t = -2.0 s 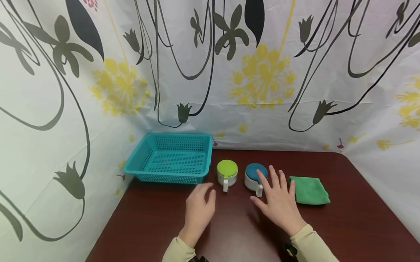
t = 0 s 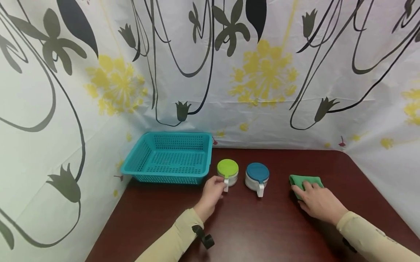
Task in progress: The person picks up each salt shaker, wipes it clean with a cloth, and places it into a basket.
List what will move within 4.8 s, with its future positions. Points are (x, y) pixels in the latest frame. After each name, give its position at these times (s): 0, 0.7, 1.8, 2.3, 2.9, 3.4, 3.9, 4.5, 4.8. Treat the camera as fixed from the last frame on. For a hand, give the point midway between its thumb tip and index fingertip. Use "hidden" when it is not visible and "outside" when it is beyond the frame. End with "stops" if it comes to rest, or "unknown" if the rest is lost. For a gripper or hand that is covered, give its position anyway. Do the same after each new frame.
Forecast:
salt shaker with lime green lid: (228, 172) (228, 172) (232, 175) (233, 176) (229, 177) (235, 182) (236, 185) stops
green cloth: (307, 185) (303, 186) (300, 186) (300, 186) (298, 179) (283, 169) (258, 177) (242, 191) (244, 192)
right hand: (300, 196) (306, 188) (303, 188) (303, 187) (303, 178) (286, 168) (261, 175) (243, 195) (247, 194)

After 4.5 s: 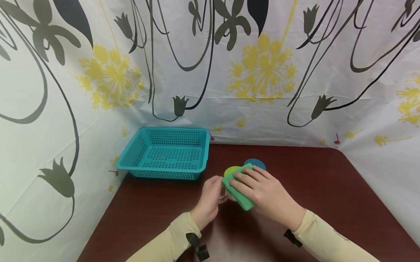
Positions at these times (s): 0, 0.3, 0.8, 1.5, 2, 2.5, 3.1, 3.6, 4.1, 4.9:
salt shaker with lime green lid: (233, 180) (234, 181) (234, 182) (235, 183) (235, 185) (235, 187) (238, 185) (237, 189) (237, 191) (240, 187)
green cloth: (241, 186) (243, 187) (263, 175) (259, 174) (243, 185) (244, 183) (251, 174) (239, 181) (239, 183) (255, 173)
right hand: (240, 191) (245, 190) (267, 173) (263, 171) (244, 183) (246, 184) (255, 171) (240, 181) (240, 183) (259, 172)

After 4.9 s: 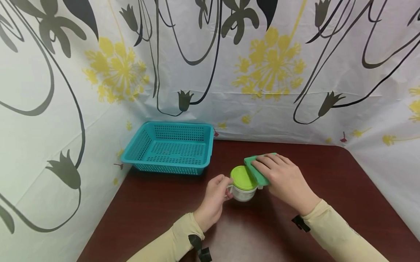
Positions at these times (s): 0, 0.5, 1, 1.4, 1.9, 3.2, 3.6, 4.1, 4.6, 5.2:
salt shaker with lime green lid: (243, 183) (245, 185) (245, 191) (247, 192) (243, 184) (244, 192) (242, 186) (243, 182) (237, 174) (240, 172)
green cloth: (259, 170) (249, 173) (239, 176) (245, 173) (257, 167) (235, 176) (248, 175) (258, 172) (250, 177) (247, 188)
left hand: (235, 185) (237, 185) (242, 182) (238, 189) (233, 184) (238, 184) (233, 184) (233, 181) (232, 176) (233, 173)
right hand: (264, 169) (252, 172) (242, 176) (250, 173) (264, 165) (236, 175) (252, 174) (262, 171) (249, 178) (243, 196)

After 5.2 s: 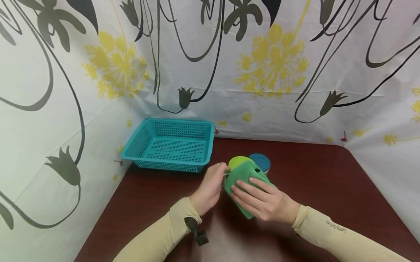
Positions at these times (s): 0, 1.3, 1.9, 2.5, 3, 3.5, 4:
salt shaker with lime green lid: (240, 170) (238, 167) (237, 168) (238, 166) (237, 163) (233, 160) (232, 160)
green cloth: (247, 187) (249, 202) (277, 161) (247, 186) (245, 198) (250, 196) (268, 170)
left hand: (233, 171) (229, 165) (228, 166) (230, 166) (227, 163) (224, 160) (223, 160)
right hand: (243, 194) (248, 209) (273, 166) (244, 191) (243, 204) (250, 198) (272, 170)

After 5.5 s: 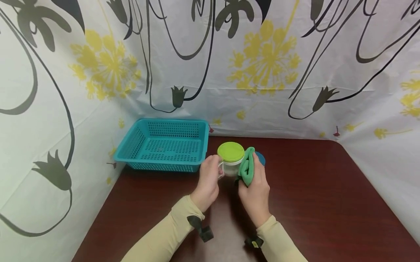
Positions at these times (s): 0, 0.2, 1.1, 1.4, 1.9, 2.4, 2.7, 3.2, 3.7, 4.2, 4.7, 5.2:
salt shaker with lime green lid: (230, 159) (232, 158) (232, 161) (234, 164) (234, 165) (234, 165) (235, 162) (235, 165) (237, 167) stops
green cloth: (247, 167) (248, 170) (252, 170) (257, 164) (250, 164) (253, 165) (253, 172) (254, 174) (259, 164) (258, 153) (257, 155) (256, 171)
left hand: (225, 160) (225, 160) (225, 163) (227, 165) stops
right hand: (252, 165) (253, 169) (258, 169) (264, 163) (257, 164) (258, 166) (256, 170) (256, 172) (263, 162) (262, 152) (260, 156) (254, 168)

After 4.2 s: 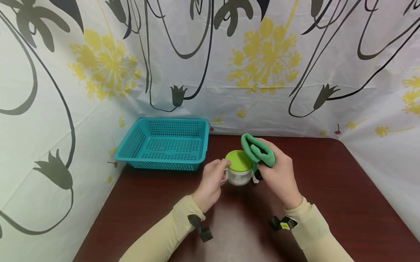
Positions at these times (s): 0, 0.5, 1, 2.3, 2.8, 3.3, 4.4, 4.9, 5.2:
salt shaker with lime green lid: (239, 167) (237, 166) (237, 167) (239, 171) (241, 172) (241, 173) (244, 179) stops
green cloth: (258, 151) (256, 153) (256, 170) (258, 150) (254, 152) (260, 168) (252, 154) (250, 153) (245, 156)
left hand: (230, 166) (230, 165) (228, 164) (230, 167) (232, 168) (232, 167) (235, 171) stops
right hand: (261, 150) (260, 154) (254, 166) (260, 150) (257, 154) (253, 173) (255, 157) (252, 153) (247, 159)

